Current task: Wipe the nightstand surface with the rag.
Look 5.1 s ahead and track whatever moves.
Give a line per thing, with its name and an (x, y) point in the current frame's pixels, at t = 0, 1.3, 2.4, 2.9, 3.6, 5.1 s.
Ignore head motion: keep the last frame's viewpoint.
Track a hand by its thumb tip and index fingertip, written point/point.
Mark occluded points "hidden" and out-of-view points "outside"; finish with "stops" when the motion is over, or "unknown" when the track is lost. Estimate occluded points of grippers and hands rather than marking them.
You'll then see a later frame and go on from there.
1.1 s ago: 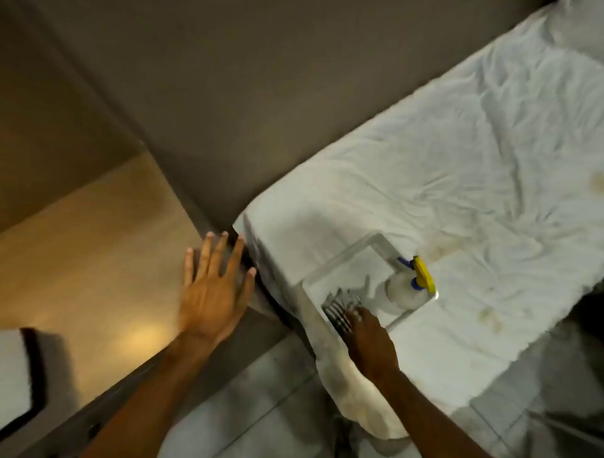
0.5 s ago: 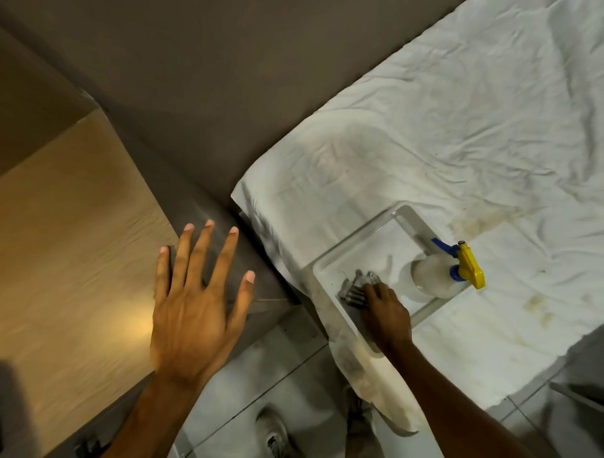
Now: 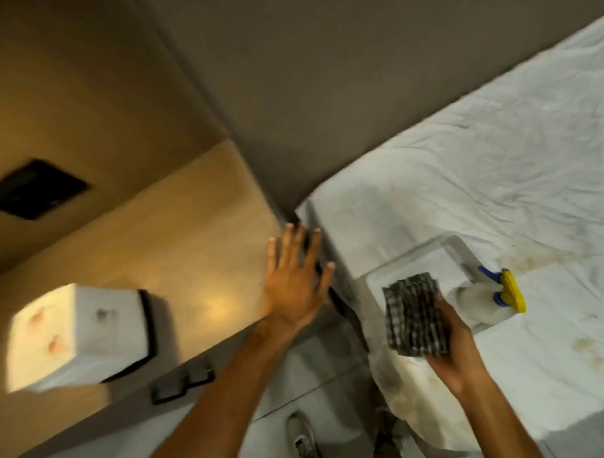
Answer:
checkered rag: (414, 314) outside (4, 315) outside (0, 316) (88, 321)
left hand: (328, 265)/(312, 235) (15, 375)/(23, 341) outside outside outside (44, 357)/(32, 302)
right hand: (434, 299)/(414, 295) outside (21, 341)/(16, 298) (30, 369)/(2, 328) (17, 338)/(7, 299) (70, 357)/(92, 316)

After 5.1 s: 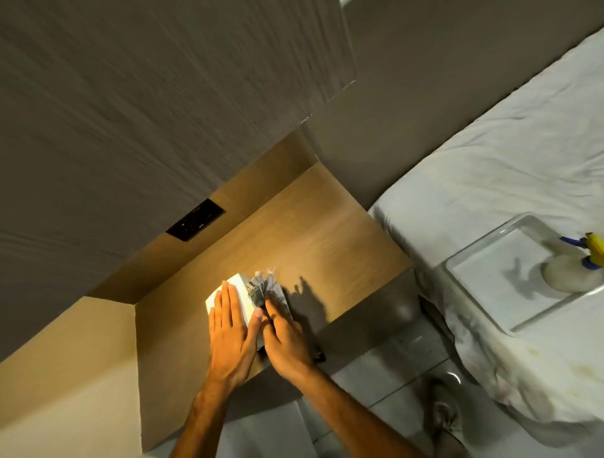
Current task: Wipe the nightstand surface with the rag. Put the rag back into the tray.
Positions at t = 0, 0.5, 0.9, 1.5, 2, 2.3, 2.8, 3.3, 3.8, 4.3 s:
checkered rag: (267, 293) (260, 286) (271, 291) (261, 277) (261, 277) (252, 273) (259, 280) (394, 316) (506, 280) (493, 288)
left hand: (254, 312)/(227, 285) (254, 314)/(228, 285) (256, 313)/(228, 286) (255, 311)/(229, 284) (254, 312)/(228, 285) (249, 310)/(228, 285) (250, 312)/(227, 286) (356, 263)/(335, 232) (412, 239)/(374, 222) (412, 237)/(376, 218)
right hand: (264, 315)/(266, 291) (258, 303)/(260, 284) (266, 312)/(268, 291) (265, 292)/(265, 278) (265, 290)/(263, 280) (258, 293)/(256, 280) (259, 297)/(263, 287) (402, 304)/(401, 298) (526, 292)/(514, 280) (499, 303)/(500, 300)

